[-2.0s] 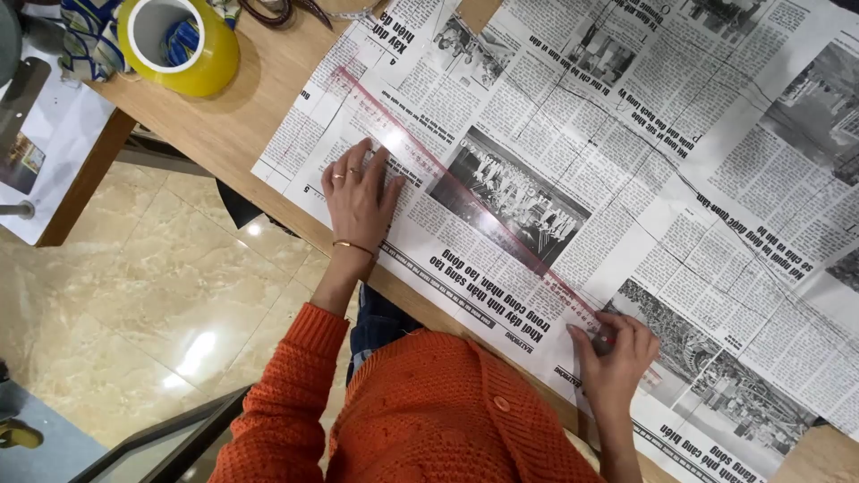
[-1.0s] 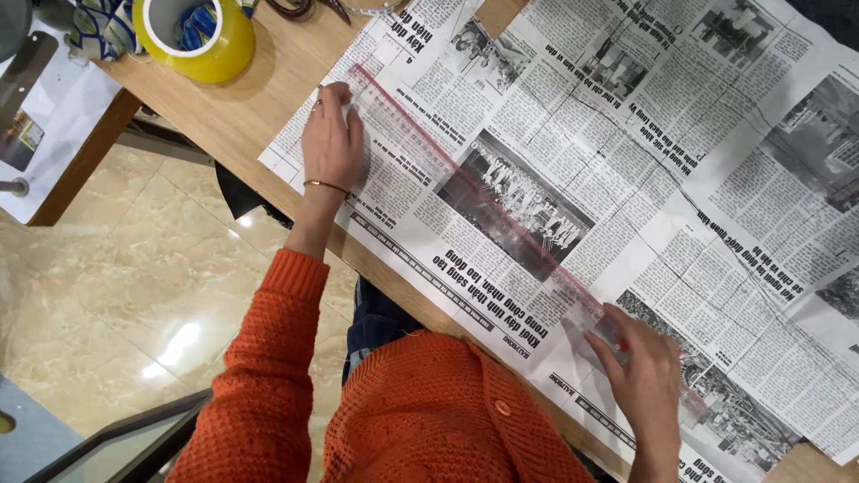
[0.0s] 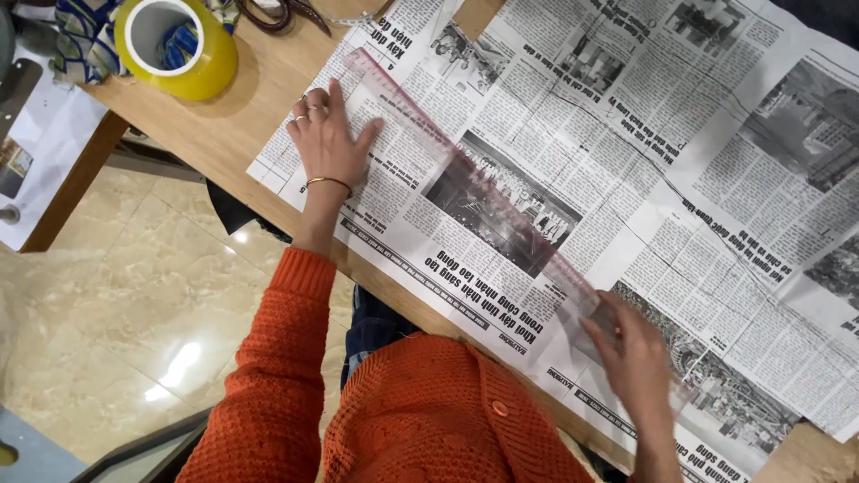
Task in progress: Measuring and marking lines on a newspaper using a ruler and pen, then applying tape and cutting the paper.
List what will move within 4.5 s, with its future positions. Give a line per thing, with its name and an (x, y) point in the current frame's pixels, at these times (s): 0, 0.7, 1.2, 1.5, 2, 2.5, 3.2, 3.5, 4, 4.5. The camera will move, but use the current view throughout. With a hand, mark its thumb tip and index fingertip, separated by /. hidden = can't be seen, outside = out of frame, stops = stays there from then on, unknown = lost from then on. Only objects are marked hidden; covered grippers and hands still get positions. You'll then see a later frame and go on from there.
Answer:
clear red-edged ruler: (513, 225) (496, 219) (498, 218) (497, 219) (494, 219) (492, 230) (490, 228) (488, 225) (479, 234) (488, 230)
left hand: (381, 119)/(338, 86) (424, 150)/(389, 109) (426, 149)/(388, 118) (425, 146)/(384, 120) (425, 144)/(384, 123) (413, 146)/(378, 112) (413, 151)/(376, 106) (408, 148)/(371, 114) (395, 156)/(359, 132) (414, 161)/(365, 112)
right hand: (590, 319)/(600, 295) (563, 331)/(590, 314) (568, 327)/(594, 314) (565, 329)/(589, 314) (567, 327)/(587, 313) (565, 330)/(586, 314) stops

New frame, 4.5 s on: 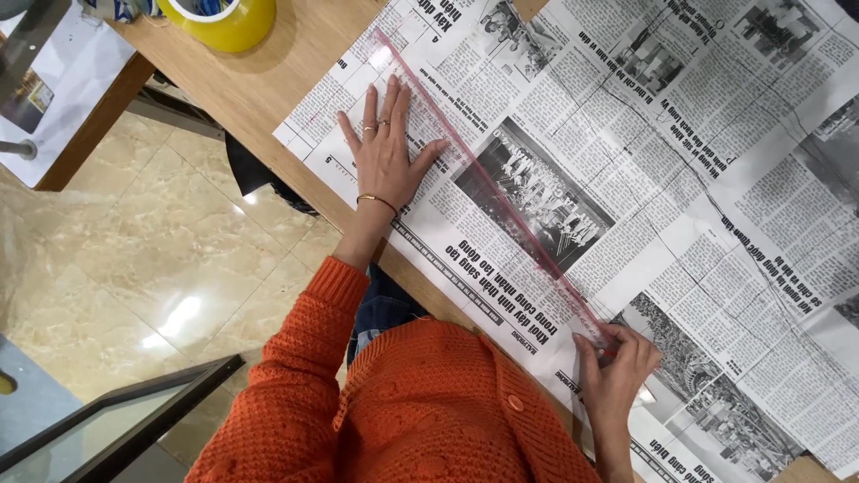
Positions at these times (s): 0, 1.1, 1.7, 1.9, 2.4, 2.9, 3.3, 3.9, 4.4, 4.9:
clear red-edged ruler: (517, 224) (517, 213) (520, 206) (520, 206) (510, 208) (478, 179) (493, 192) (503, 202) (509, 207) (518, 213)
red pen: (620, 353) (632, 361) (633, 364) (636, 364) (580, 218) (412, 14) (450, 62) (561, 213) (617, 302) (617, 333)
left hand: (450, 143)/(405, 84) (476, 144)/(436, 77) (478, 143)/(440, 78) (478, 143)/(440, 78) (472, 141)/(432, 73) (475, 164)/(425, 84) (475, 174)/(433, 95) (523, 318)/(541, 259) (532, 333)/(556, 276) (550, 329)/(558, 274)
right hand: (575, 338)/(606, 326) (577, 332)/(609, 322) (582, 330)/(611, 323) (582, 331)/(613, 322) (617, 206)/(577, 208) (407, 6)/(400, 9) (432, 55)/(433, 61) (548, 208)/(539, 206) (612, 303)/(601, 296) (613, 336)/(608, 320)

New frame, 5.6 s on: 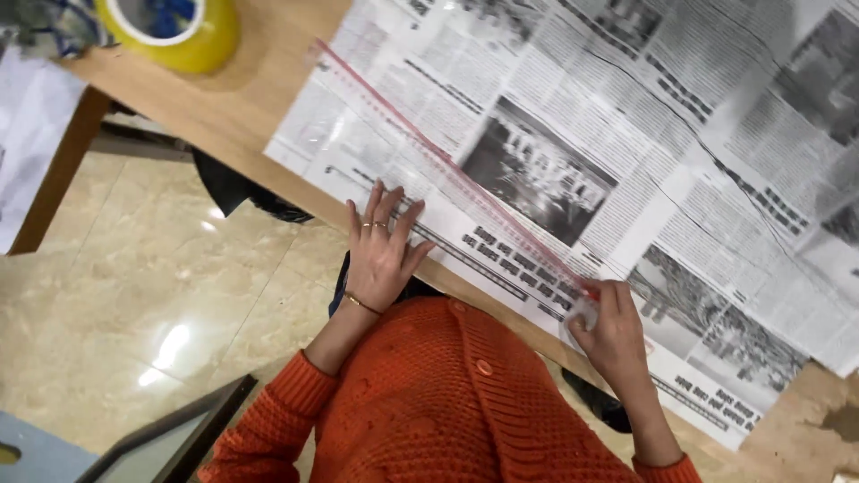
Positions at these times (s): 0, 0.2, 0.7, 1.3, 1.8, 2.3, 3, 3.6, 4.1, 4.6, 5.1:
clear red-edged ruler: (470, 197) (466, 178) (456, 167) (468, 167) (468, 165) (484, 168) (484, 171) (470, 166) (461, 158) stops
red pen: (588, 293) (589, 273) (591, 264) (595, 266) (599, 269) (601, 270) (498, 128) (441, 92) (446, 102) (442, 100) (415, 81)
left hand: (437, 242)/(423, 203) (400, 198)/(371, 149) (383, 148)/(352, 92) (388, 140)/(356, 86) (396, 142)/(362, 83) (403, 142)/(362, 89) (427, 130)/(361, 93) (416, 122)/(358, 88) stops
right hand: (577, 316)/(583, 283) (577, 298)/(582, 263) (580, 284)/(585, 246) (585, 281)/(593, 244) (585, 279)/(594, 240) (591, 277)/(600, 244) (489, 122)/(467, 118) (434, 91)/(417, 88) (445, 101)/(431, 101) (441, 95)/(428, 99) (411, 85)/(395, 77)

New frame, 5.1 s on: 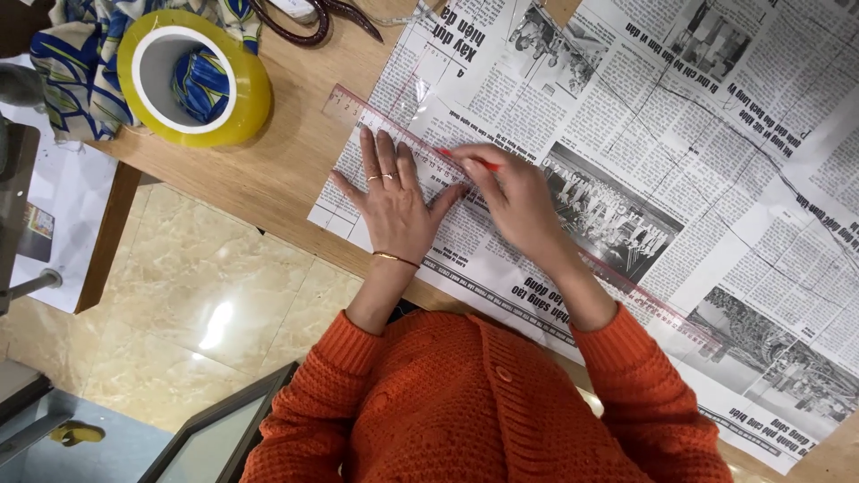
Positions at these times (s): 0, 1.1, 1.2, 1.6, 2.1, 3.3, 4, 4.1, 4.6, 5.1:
clear red-edged ruler: (513, 216) (523, 223) (523, 224) (535, 241) (547, 253) (559, 264) (560, 259) (559, 258) (553, 260) (547, 255)
red pen: (472, 160) hidden hidden (694, 324) (706, 330) (713, 349) stops
left hand: (465, 184)/(404, 146) (466, 184)/(403, 145) (467, 187)/(400, 144) (461, 228)/(401, 175) (462, 227)/(401, 180) (475, 223)/(407, 190) (472, 224)/(411, 196) (472, 224)/(410, 194) (451, 230)/(397, 192) (451, 220)/(396, 194)
right hand: (470, 167)/(449, 154) (585, 244)/(577, 241) (613, 281)/(605, 263) (672, 338)/(693, 309) (685, 343)/(702, 315) (676, 337)/(711, 320) (686, 329)/(714, 316) (686, 328)/(713, 315) (681, 329)/(714, 313) (679, 328)/(714, 313)

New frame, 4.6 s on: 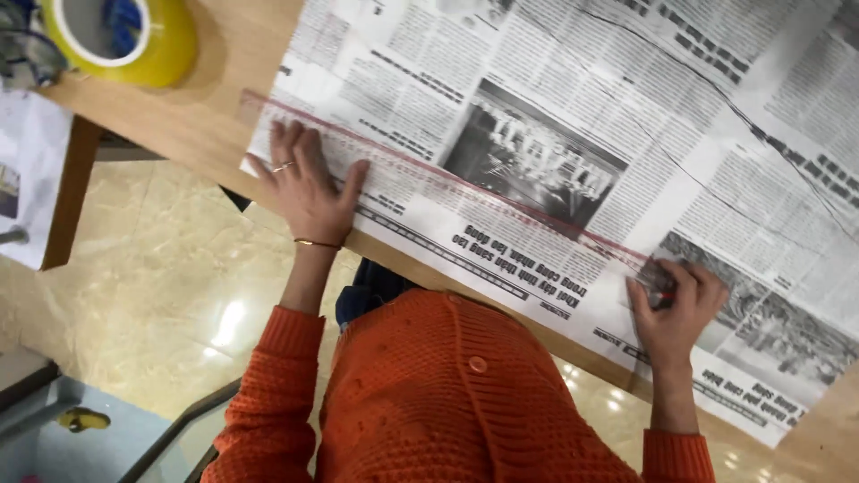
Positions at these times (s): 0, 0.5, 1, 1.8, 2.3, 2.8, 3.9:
left hand: (363, 162)/(317, 130) (366, 155)/(318, 134) (372, 154)/(323, 132) (379, 159)/(327, 138) (385, 159)/(331, 136) (384, 157)/(331, 136) (364, 159)/(319, 141)

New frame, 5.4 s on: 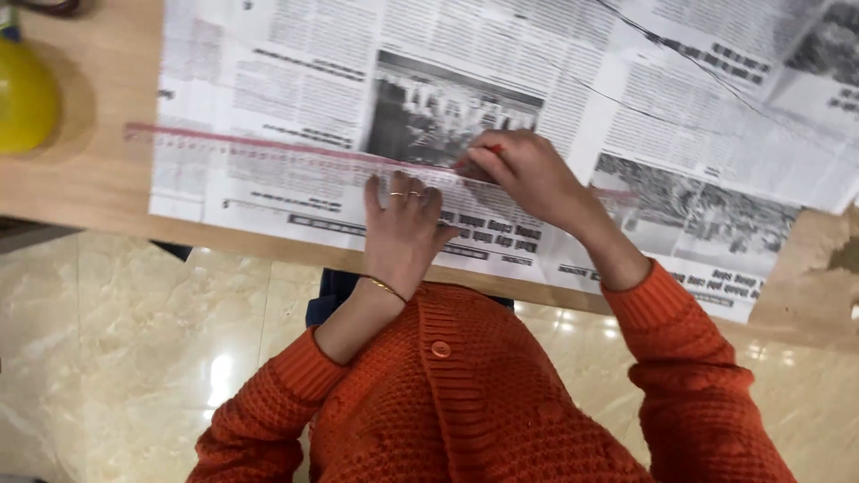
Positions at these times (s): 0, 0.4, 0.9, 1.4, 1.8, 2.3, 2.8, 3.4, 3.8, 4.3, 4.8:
clear red-edged ruler: (389, 172) (408, 172) (420, 175) (431, 181) (437, 182) (486, 236) (476, 191) (468, 172) (467, 170) (487, 177) (494, 288)
red pen: (483, 154) (567, 168) (598, 176) (562, 207) (563, 273) (602, 278) (664, 209) (617, 178) (611, 180) (678, 205) (642, 292)
left hand: (454, 233)/(433, 194) (505, 235)/(497, 193) (504, 232)/(499, 191) (503, 233)/(497, 196) (449, 199)/(438, 172) (488, 258)/(487, 243) (437, 181)/(428, 173) (418, 175)/(408, 166) (418, 174)/(410, 165) (417, 176)/(410, 166) (508, 286)/(490, 285)
right hand: (459, 156)/(462, 162) (552, 164)/(542, 177) (584, 175)/(574, 186) (554, 198)/(531, 204) (554, 282)/(537, 262) (553, 274)/(581, 296) (643, 214)/(637, 198) (598, 172)/(592, 174) (592, 174)/(588, 177) (658, 201)/(649, 198) (594, 309)/(630, 321)

